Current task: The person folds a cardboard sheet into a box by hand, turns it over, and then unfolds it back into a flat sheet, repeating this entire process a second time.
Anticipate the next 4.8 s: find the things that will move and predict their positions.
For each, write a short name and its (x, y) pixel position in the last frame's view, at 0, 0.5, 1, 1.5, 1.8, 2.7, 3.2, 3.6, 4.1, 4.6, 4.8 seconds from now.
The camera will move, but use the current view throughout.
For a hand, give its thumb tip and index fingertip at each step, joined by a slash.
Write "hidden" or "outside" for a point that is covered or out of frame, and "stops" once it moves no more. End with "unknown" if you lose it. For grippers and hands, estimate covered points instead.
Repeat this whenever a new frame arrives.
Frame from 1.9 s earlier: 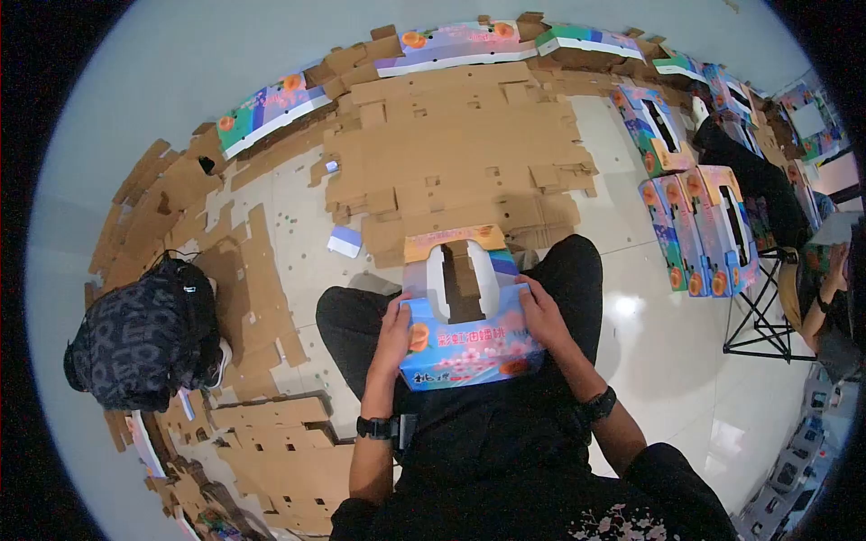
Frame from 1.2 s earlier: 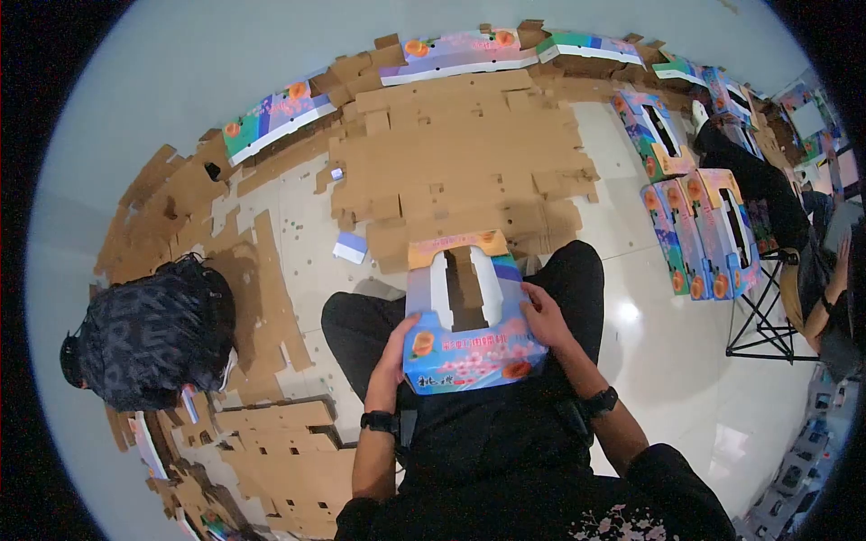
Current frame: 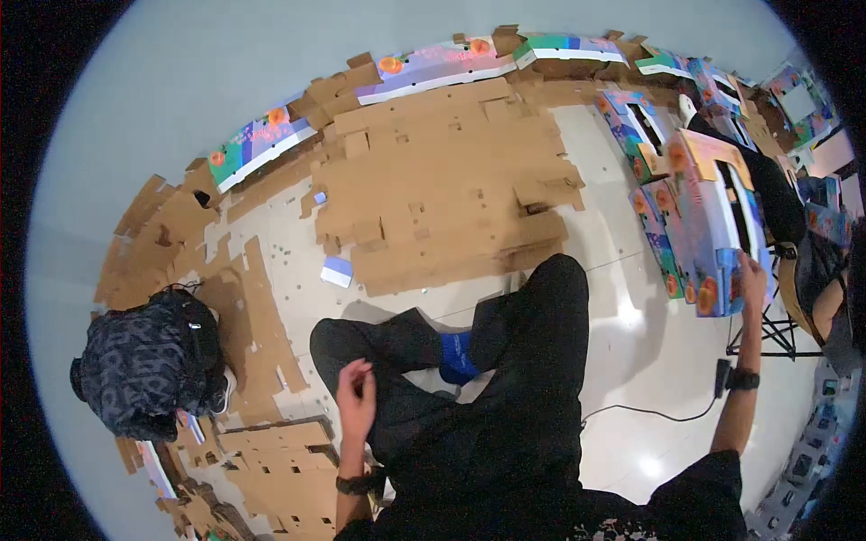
colorful peach-print cardboard box sheet: (444, 187) (444, 187) (444, 187) (444, 188) (436, 193) (429, 330) (424, 345) (435, 370) (438, 361) (439, 342) (440, 349)
left hand: (372, 376)/(365, 362) (354, 385)/(359, 377) (353, 390)/(356, 382) (353, 383)/(357, 378) (351, 385)/(356, 381) (379, 415)/(342, 400) (393, 424)/(335, 388) (411, 457)/(347, 391) (401, 423)/(337, 389) (403, 401)/(375, 358) (412, 428)/(403, 388)
right hand: (739, 251)/(735, 263) (750, 241)/(755, 249) (543, 234)/(561, 218) (545, 218)/(553, 218) (575, 228)/(571, 252) (518, 396)/(534, 351) (509, 424)/(507, 406) (550, 443)/(547, 420) (566, 373)/(582, 325) (530, 368)/(516, 333) (539, 389)/(510, 363)

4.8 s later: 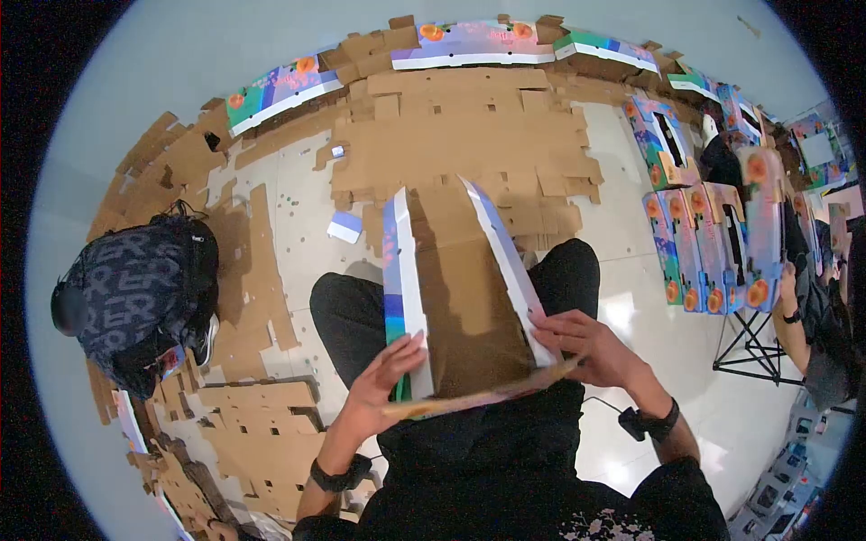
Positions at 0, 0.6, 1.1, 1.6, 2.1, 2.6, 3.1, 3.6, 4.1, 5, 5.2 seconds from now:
colorful peach-print cardboard box sheet: (463, 311) (463, 310) (463, 307) (464, 308) (453, 293) (393, 278) (410, 258) (404, 154) (463, 326) (463, 319) (463, 307)
left hand: (423, 393)/(420, 347) (414, 407)/(430, 370) (403, 335)/(391, 312) (398, 325)/(400, 307) (399, 342)/(387, 314) (330, 310)/(236, 244) (273, 254)/(266, 236) (291, 222)/(315, 189) (411, 315)/(423, 306) (416, 382)/(380, 334) (419, 371)/(406, 333)
right hand: (556, 364)/(533, 333) (557, 387)/(522, 357) (531, 318)/(536, 298) (530, 308)/(524, 296) (517, 316)/(519, 287) (544, 365)/(522, 332) (579, 308)/(591, 267) (523, 267)/(549, 175) (530, 314)/(532, 286) (521, 375)/(536, 330) (522, 355)/(526, 342)

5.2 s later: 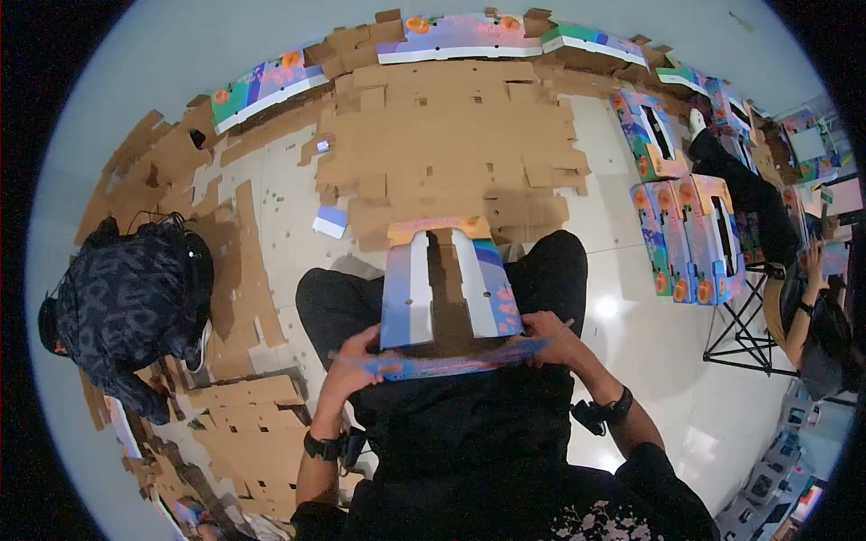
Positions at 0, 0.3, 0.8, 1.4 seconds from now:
left hand: (406, 365)/(392, 327) (385, 359)/(380, 327) (385, 297)/(363, 274) (381, 297)/(389, 289)
right hand: (510, 347)/(514, 335) (527, 346)/(515, 325) (500, 300)/(524, 263) (508, 289)/(507, 275)

